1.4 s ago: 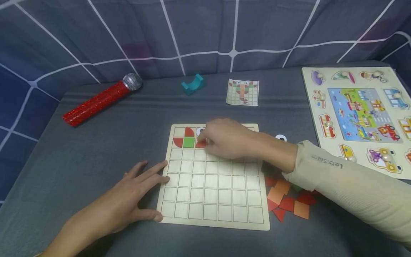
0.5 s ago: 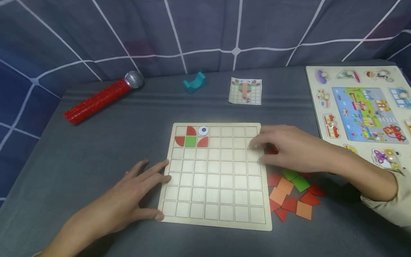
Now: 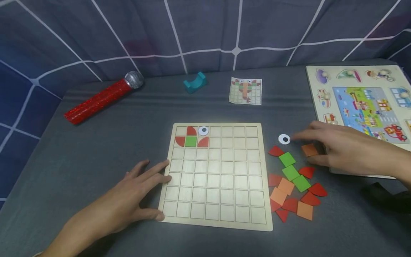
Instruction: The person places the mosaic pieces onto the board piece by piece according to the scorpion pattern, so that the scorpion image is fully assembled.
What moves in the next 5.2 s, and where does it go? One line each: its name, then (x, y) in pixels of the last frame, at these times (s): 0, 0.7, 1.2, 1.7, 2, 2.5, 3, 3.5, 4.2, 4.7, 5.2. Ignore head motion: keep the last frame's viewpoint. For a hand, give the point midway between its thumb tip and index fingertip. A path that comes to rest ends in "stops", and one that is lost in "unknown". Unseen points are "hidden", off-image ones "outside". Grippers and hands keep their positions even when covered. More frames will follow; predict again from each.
orange square tile: (310, 150) (308, 151) (299, 148) (269, 144) (247, 142) (218, 142) stops
right hand: (298, 153) (304, 151) (296, 150) (265, 148) (242, 143) (216, 143) (214, 143) (213, 145) (231, 142) (261, 150) (272, 157)

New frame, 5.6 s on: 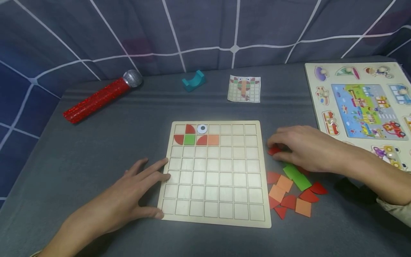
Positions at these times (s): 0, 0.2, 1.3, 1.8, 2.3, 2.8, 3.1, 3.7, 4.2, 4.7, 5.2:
red quarter-circle tile: (275, 151) (275, 151) (267, 144) (244, 140) (227, 142) stops
right hand: (270, 157) (271, 158) (264, 145) (242, 142) (226, 141) (222, 138) (222, 140) (226, 140) (228, 143) (228, 141) (256, 137)

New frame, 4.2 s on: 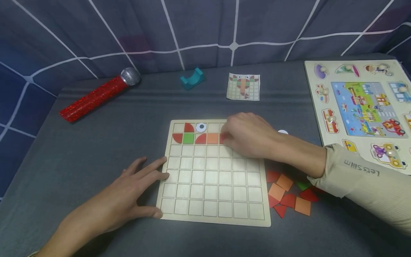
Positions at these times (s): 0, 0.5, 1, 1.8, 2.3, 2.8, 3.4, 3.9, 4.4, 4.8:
round white eye tile: (283, 133) hidden hidden (283, 136) (281, 135) (258, 131) (225, 127) stops
right hand: (228, 142) (228, 139) (256, 136) (280, 139) (277, 138) (255, 135) (223, 130) stops

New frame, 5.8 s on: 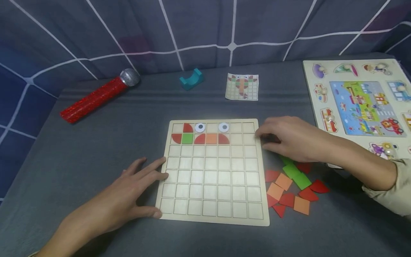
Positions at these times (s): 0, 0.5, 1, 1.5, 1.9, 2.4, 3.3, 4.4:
green square tile: (287, 159) (287, 156) (288, 156) (289, 156) (279, 149) (250, 138) (235, 137) (236, 138)
right hand: (259, 145) (281, 160) (286, 161) (286, 161) (277, 153) (249, 141) (235, 139) (239, 141)

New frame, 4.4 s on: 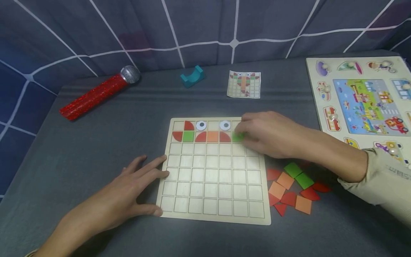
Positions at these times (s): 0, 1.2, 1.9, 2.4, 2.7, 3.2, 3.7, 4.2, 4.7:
red quarter-circle tile: (274, 174) (274, 174) (274, 173) (266, 145) (259, 136) (246, 123) (239, 121) (240, 122) (238, 125)
right hand: (240, 140) (267, 179) (273, 179) (261, 149) (255, 141) (242, 128) (236, 122) (236, 126) (236, 126)

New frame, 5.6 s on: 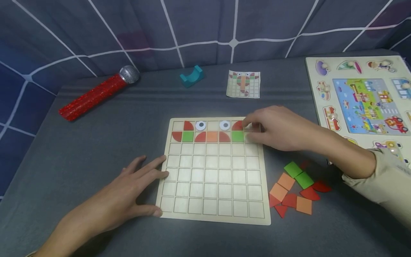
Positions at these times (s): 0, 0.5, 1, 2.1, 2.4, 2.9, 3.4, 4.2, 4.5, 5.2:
red quarter-circle tile: (306, 165) (306, 165) (308, 166) (287, 152) (277, 147) (254, 132) (251, 132) (249, 135) stops
right hand: (245, 133) (292, 165) (301, 172) (283, 155) (270, 152) (251, 134) (249, 135) (246, 137) stops

